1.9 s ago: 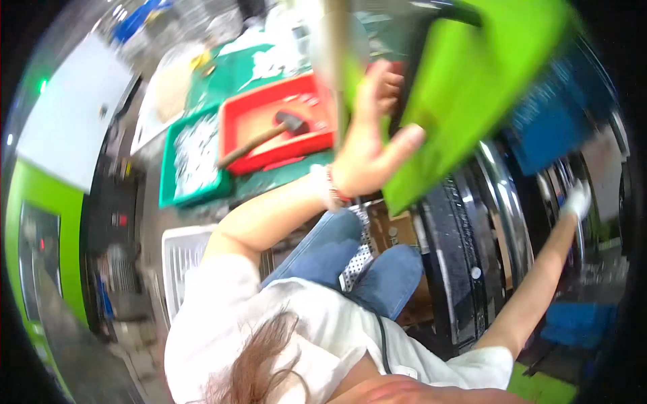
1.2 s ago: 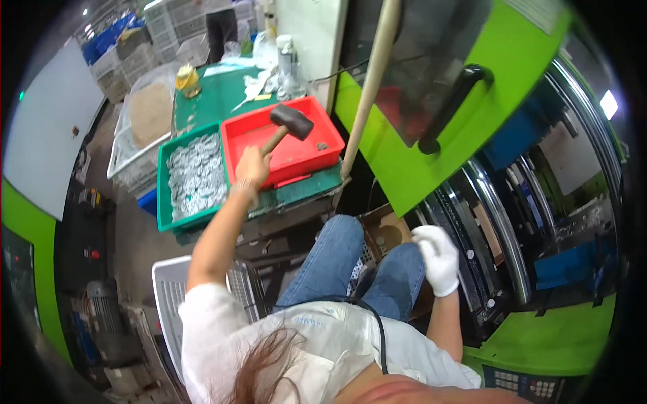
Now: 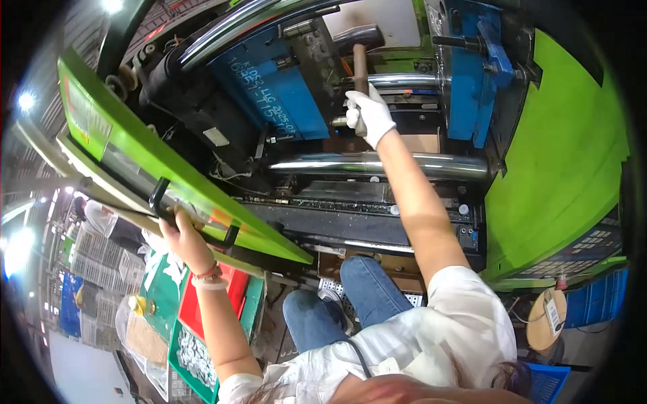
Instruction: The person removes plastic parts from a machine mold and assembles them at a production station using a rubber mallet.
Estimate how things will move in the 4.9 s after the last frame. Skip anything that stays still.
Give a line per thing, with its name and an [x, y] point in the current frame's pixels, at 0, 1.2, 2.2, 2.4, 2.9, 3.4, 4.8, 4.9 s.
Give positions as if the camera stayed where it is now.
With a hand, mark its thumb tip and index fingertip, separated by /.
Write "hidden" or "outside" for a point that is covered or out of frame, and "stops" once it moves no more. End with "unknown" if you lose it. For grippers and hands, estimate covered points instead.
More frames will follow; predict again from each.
rubber mallet with wooden handle: [360, 65] [332, 60] [335, 43] [372, 40] [350, 46] [337, 76] [345, 67] [352, 62]
green sliding machine door with window and black handle: [152, 182] [144, 189] [143, 194] [144, 192] stops
right hand: [351, 94]/[356, 86] [327, 99]/[329, 101] [330, 80]/[334, 80] [342, 69]/[347, 72] [335, 76]/[337, 78] [331, 112]/[334, 115] [335, 107]/[340, 106] [337, 101]/[343, 101]

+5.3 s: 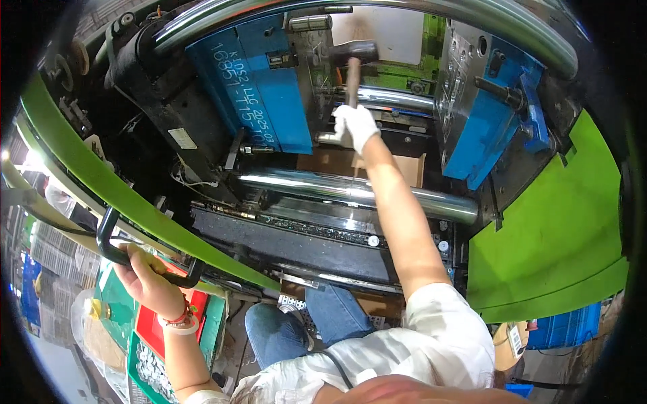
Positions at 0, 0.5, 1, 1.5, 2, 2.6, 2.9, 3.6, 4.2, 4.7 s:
rubber mallet with wooden handle: [354, 75] [375, 65] [386, 81] [386, 107] [406, 111] [375, 87] [382, 86] [349, 86] [369, 96] [360, 133]
right hand: [336, 109]/[340, 112] [349, 98]/[350, 101] [350, 119]/[354, 122] [351, 136]/[352, 141] [359, 133]/[361, 137] [336, 114]/[340, 115] [353, 107]/[354, 110] [333, 113]/[335, 117] [348, 118]/[349, 120] [341, 151]/[346, 156]

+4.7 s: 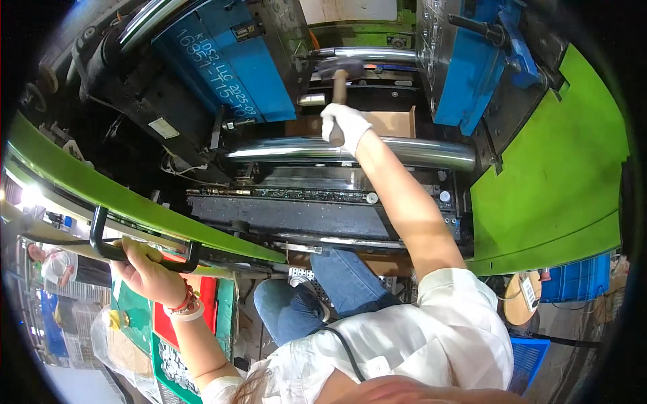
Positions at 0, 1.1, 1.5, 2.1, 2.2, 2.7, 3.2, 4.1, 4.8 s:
rubber mallet with wooden handle: [340, 88] [365, 57] [337, 91] [429, 275] [438, 292] hidden hidden [293, 350] [128, 329]
green sliding machine door with window and black handle: [93, 217] [93, 231] [93, 206] [93, 170] [91, 169] [145, 139] [263, 145] [297, 149] [297, 149]
left hand: [128, 242]/[125, 234] [128, 246]/[122, 236] [129, 242]/[126, 232] [129, 219]/[131, 216] [135, 229]/[136, 224] [397, 318]/[374, 292] [535, 313]/[561, 259] [342, 369]/[316, 344] [140, 334]/[143, 336]
right hand: [323, 109]/[329, 113] [336, 71]/[337, 72] [316, 118]/[316, 123] [421, 298]/[426, 295] [434, 312]/[438, 307] [419, 335]/[422, 333] [422, 331]/[425, 329] [300, 383]/[286, 367] [342, 279]/[341, 276]

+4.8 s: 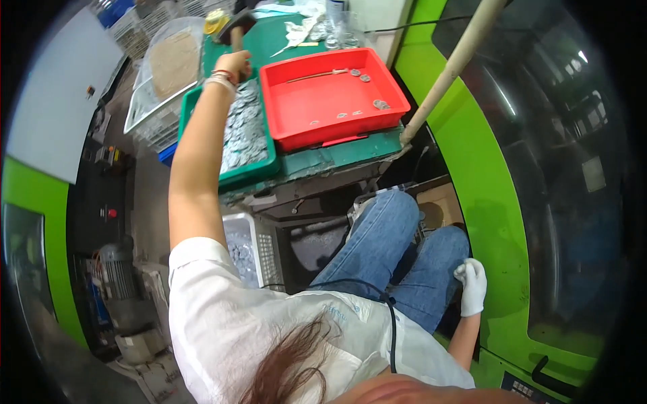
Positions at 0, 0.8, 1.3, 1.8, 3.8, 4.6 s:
left hand: [249, 52]/[247, 58] [308, 53]/[299, 42] [421, 209]/[430, 196] [411, 199]/[410, 193] [405, 217]/[404, 211] [399, 215]/[400, 210]
right hand: [469, 265]/[465, 261] [462, 269]/[455, 270] [437, 278]/[442, 276] [431, 252]/[434, 249] [431, 233]/[433, 234] [423, 216]/[423, 216]

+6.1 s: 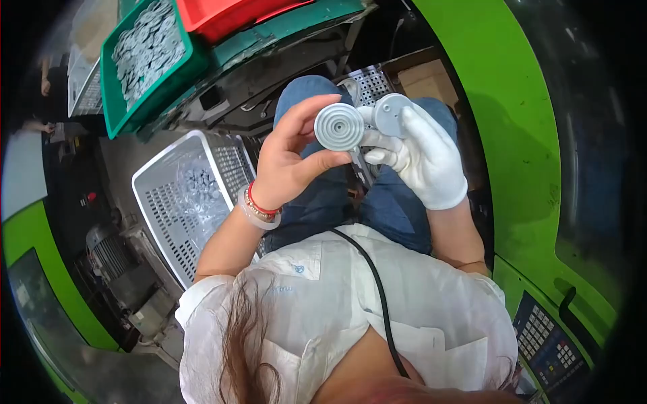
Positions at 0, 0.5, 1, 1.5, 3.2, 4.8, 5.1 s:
gray round plastic disc: [339, 127] [300, 169] [289, 201] [269, 201] hidden hidden hidden
gray round plastic disc: [393, 115] [367, 147] [323, 165] [304, 177] hidden hidden hidden
left hand: [347, 161]/[333, 98] [309, 208]/[300, 140] [283, 170]/[296, 173] [289, 196]/[297, 181] [228, 249]/[224, 240] [264, 102]/[261, 90] [268, 103]/[266, 94]
right hand: [414, 108]/[377, 103] [405, 131]/[348, 132] [341, 184]/[325, 154] [319, 200]/[304, 150] [473, 173]/[472, 166] [421, 141]/[423, 150] [412, 116]/[418, 125]

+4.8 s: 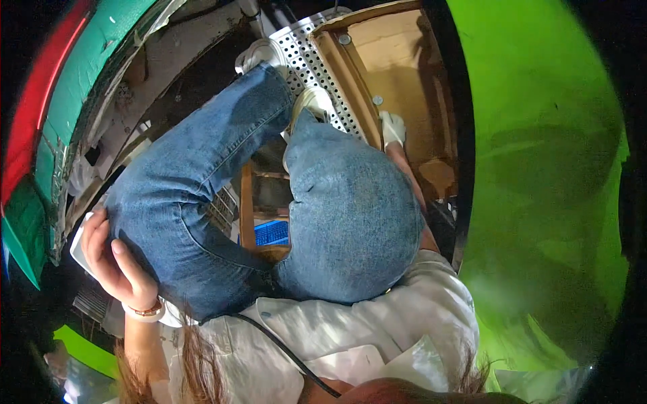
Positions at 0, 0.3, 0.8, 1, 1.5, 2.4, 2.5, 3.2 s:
gray round plastic disc: [345, 39] [345, 39] [348, 40] hidden hidden outside outside outside
bunch of gray round plastic parts: [377, 100] hidden hidden hidden hidden outside outside outside
left hand: [115, 238]/[103, 216] [121, 234]/[113, 216] [121, 238]/[116, 223] [121, 237]/[118, 223] [118, 232]/[110, 219] outside outside outside/[237, 401]
right hand: [385, 116]/[387, 125] [374, 83]/[382, 93] [350, 41]/[352, 41] [343, 40]/[349, 41] [365, 98]/[366, 82] outside outside outside

